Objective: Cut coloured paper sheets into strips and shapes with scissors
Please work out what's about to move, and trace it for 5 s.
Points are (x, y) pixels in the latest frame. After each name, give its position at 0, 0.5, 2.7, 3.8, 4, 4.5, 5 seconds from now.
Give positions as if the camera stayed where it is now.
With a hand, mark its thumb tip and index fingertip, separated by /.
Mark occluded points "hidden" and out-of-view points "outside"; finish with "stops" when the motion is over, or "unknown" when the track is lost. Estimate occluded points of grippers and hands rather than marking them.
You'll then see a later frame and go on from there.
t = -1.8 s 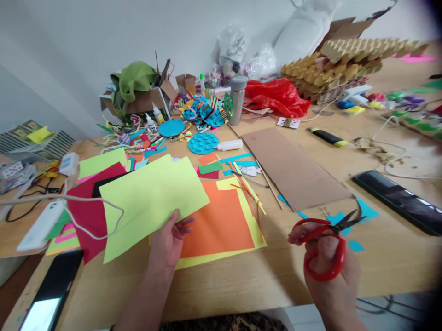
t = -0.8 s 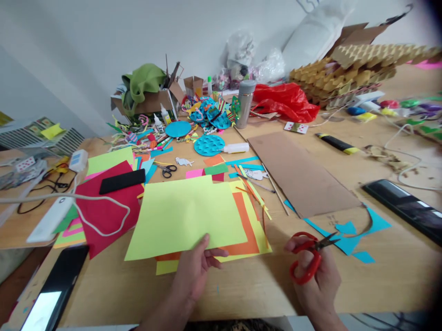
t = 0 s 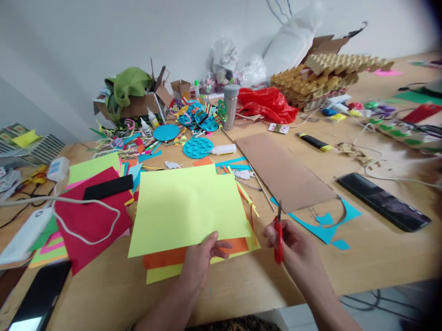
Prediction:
lime yellow paper sheet with notched corner: (188, 210) (190, 205) hidden (163, 205) (164, 204) (165, 206) (176, 223)
red-handled scissors: (278, 234) (268, 204) (275, 230) (278, 251) (266, 254) (262, 256) (280, 258)
right hand: (262, 230)/(268, 235) (248, 207)/(257, 205) (257, 226)/(263, 228) (270, 238)/(267, 256) (251, 245)/(260, 264) (245, 247)/(259, 264) (265, 251)/(275, 260)

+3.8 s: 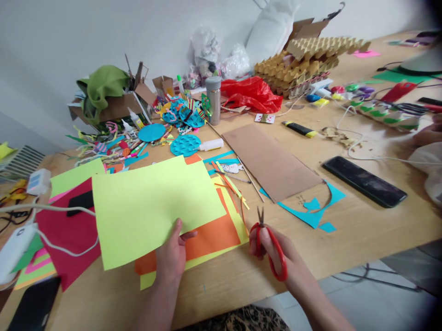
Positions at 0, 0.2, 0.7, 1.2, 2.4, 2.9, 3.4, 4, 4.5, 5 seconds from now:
lime yellow paper sheet with notched corner: (153, 208) (155, 207) (156, 209) (169, 225) (172, 232) stops
red-handled scissors: (266, 243) (255, 247) (251, 249) (270, 249) (308, 225) (344, 229) outside (278, 219) (233, 227) (230, 229)
blue paper offcut with curved cutout: (313, 220) (313, 220) (313, 220) (313, 220) (315, 213) (326, 206) outside (224, 210) (196, 197) (195, 197)
left hand: (183, 220)/(177, 217) (183, 220)/(177, 216) (182, 219)/(176, 215) (189, 237)/(184, 235) (193, 264)/(202, 268) (215, 281)/(221, 289) (248, 291)/(262, 309) (213, 201)/(223, 194) (183, 190)/(192, 185) (194, 194)/(198, 197)
right hand: (257, 230)/(257, 248) (240, 240)/(250, 257) (235, 242)/(249, 257) (255, 243)/(266, 251) (309, 224)/(312, 227) (345, 226)/(344, 231) (417, 195)/(434, 189) (257, 215)/(262, 213) (212, 236)/(225, 230) (214, 236)/(224, 233)

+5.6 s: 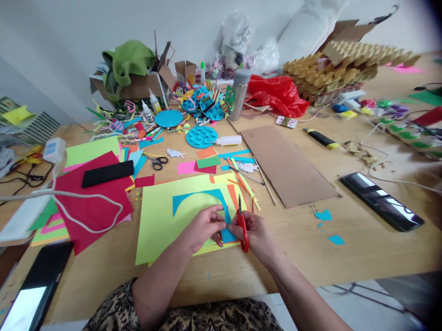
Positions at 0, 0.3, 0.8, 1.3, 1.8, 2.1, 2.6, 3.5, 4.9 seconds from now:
red-handled scissors: (242, 224) (249, 228) (262, 280) (248, 273) stops
left hand: (229, 225)/(226, 207) (231, 228)/(229, 211) (226, 221)/(221, 203) (226, 220)/(221, 204) (228, 221)/(222, 206) (229, 222)/(222, 206) (232, 225)/(224, 206) (235, 234)/(231, 213) (237, 236)/(232, 216)
right hand: (226, 227)/(235, 226) (236, 224)/(243, 232) (244, 264)/(256, 296) (233, 257)/(238, 287) (233, 258)/(240, 287) (233, 258)/(242, 283) stops

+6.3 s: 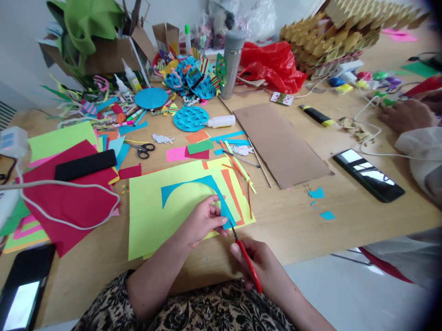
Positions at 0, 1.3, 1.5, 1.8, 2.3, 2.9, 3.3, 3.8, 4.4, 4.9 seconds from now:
blue paper offcut with curved cutout: (210, 182) (213, 183) (213, 183) (214, 184) (214, 184) (215, 187) stops
right hand: (229, 243)/(239, 263) (228, 241)/(239, 260) (227, 242)/(237, 261) (227, 240)/(234, 260) (227, 240)/(238, 259) (225, 242)/(234, 258) (226, 239)/(236, 258) (226, 240)/(231, 258) (225, 239)/(234, 258) (222, 251)/(230, 258)

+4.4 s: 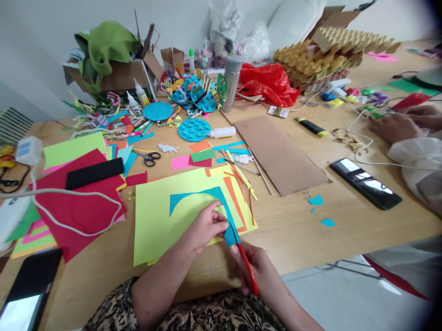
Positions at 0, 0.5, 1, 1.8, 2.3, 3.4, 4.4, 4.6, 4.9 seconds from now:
blue paper offcut with curved cutout: (218, 193) (219, 195) (218, 195) (219, 196) (219, 195) (215, 195) (210, 199) (212, 199) (217, 199)
left hand: (232, 224)/(223, 203) (234, 228)/(225, 204) (233, 228)/(227, 204) (231, 228)/(223, 204) (230, 225)/(223, 203) (232, 228)/(228, 205) (225, 207)/(230, 212) (223, 204)/(228, 210) (223, 207)/(223, 213)
right hand: (229, 244)/(238, 265) (226, 256)/(233, 264) (224, 257)/(236, 265) (225, 251)/(237, 262) (226, 250)/(236, 263) (227, 250)/(236, 262) (227, 251)/(232, 269) (227, 252)/(232, 271) (231, 249)/(230, 271)

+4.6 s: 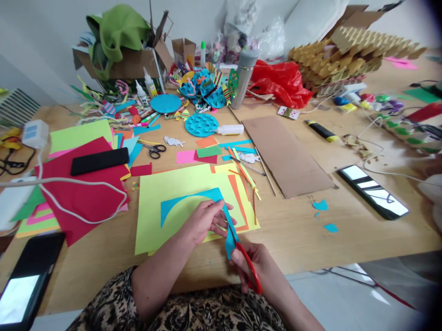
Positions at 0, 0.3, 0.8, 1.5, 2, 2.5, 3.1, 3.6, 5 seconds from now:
left hand: (227, 200)/(232, 207) (227, 204)/(227, 210) (232, 210)/(227, 214) (228, 209)/(226, 213) stops

